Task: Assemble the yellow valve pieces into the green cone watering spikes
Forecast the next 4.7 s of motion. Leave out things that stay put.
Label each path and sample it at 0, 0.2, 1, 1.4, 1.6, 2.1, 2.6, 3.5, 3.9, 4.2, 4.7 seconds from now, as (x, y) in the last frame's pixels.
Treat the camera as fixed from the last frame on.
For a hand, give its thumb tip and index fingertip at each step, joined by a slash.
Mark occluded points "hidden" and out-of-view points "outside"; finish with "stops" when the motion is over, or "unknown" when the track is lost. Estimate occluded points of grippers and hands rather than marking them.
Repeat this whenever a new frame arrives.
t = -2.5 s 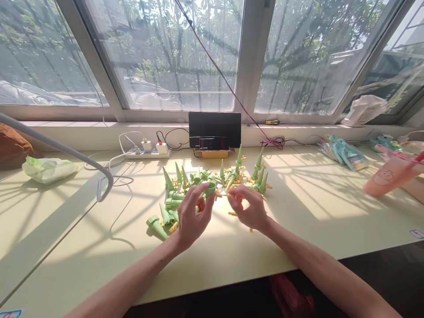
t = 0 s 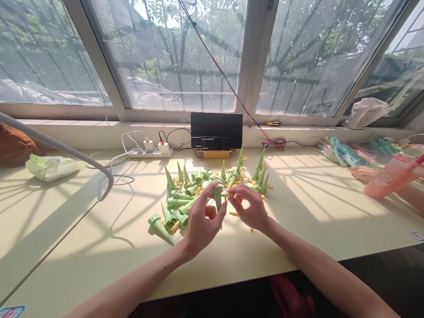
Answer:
right hand: (232, 198)/(228, 196) (231, 198)/(228, 195) (230, 196)/(229, 198) (231, 195)/(230, 199) (231, 195)/(230, 199) (230, 196)/(228, 196) (231, 194)/(231, 200) (232, 193)/(234, 205) (231, 194)/(235, 208) (228, 197)/(230, 199) (228, 199)/(228, 197)

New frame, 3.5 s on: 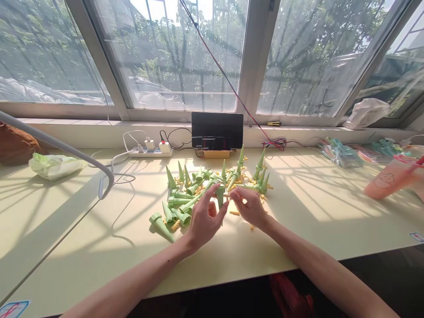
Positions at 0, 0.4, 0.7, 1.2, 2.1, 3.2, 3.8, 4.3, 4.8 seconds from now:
right hand: (232, 192)/(235, 204) (232, 194)/(236, 207) (228, 196)/(230, 198) (229, 198)/(228, 196) (228, 197)/(235, 207) (228, 198)/(227, 200) (230, 195)/(238, 209) (233, 193)/(240, 210) (232, 195)/(229, 188)

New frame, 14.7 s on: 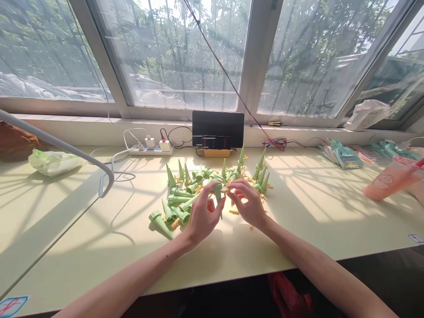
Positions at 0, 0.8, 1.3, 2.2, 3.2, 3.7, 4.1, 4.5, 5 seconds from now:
green cone watering spike: (218, 193) (218, 194) (219, 195) (220, 197) (222, 201) (221, 200) (216, 194) (215, 202) (214, 201)
yellow valve piece: (225, 190) (226, 190) (226, 191) (228, 193) (228, 194) (226, 197) (223, 198) stops
left hand: (224, 199)/(220, 185) (224, 200)/(222, 187) (224, 200)/(223, 188) (222, 200)/(227, 188) (222, 202)/(227, 195) (224, 201)/(225, 201) (224, 197)/(212, 209) (223, 192)/(211, 206) (222, 192)/(212, 204)
right hand: (230, 194)/(227, 190) (230, 192)/(229, 191) (230, 192)/(229, 190) (228, 191)/(230, 191) (229, 189)/(230, 191) (227, 194)/(229, 194) (226, 196)/(227, 193) (224, 199)/(224, 194) (223, 200)/(224, 191)

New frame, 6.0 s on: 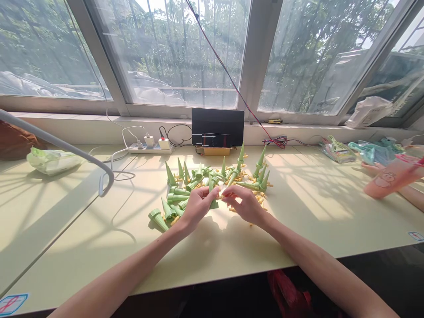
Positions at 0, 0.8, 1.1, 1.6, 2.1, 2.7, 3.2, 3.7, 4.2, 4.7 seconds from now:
green cone watering spike: (213, 196) (213, 197) (215, 194) (222, 201) (238, 183) (238, 186) (240, 181) stops
yellow valve piece: (221, 196) (221, 197) (222, 199) (229, 196) (241, 176) (238, 180) hidden hidden hidden hidden
left hand: (220, 187)/(215, 201) (222, 190)/(211, 203) (223, 193)/(207, 205) (226, 202)/(220, 209) (229, 208)/(227, 214) (234, 217)/(226, 227) (236, 220)/(226, 230) (220, 199)/(221, 199) (206, 196)/(204, 198) (211, 195)/(208, 200)
right hand: (223, 198)/(222, 199) (224, 198)/(224, 202) (224, 197)/(226, 205) (224, 198)/(224, 197) (242, 175)/(244, 181) (238, 179)/(242, 184) (245, 174)/(247, 169) (229, 188)/(238, 200) (234, 185)/(233, 190) (229, 203)/(234, 204)

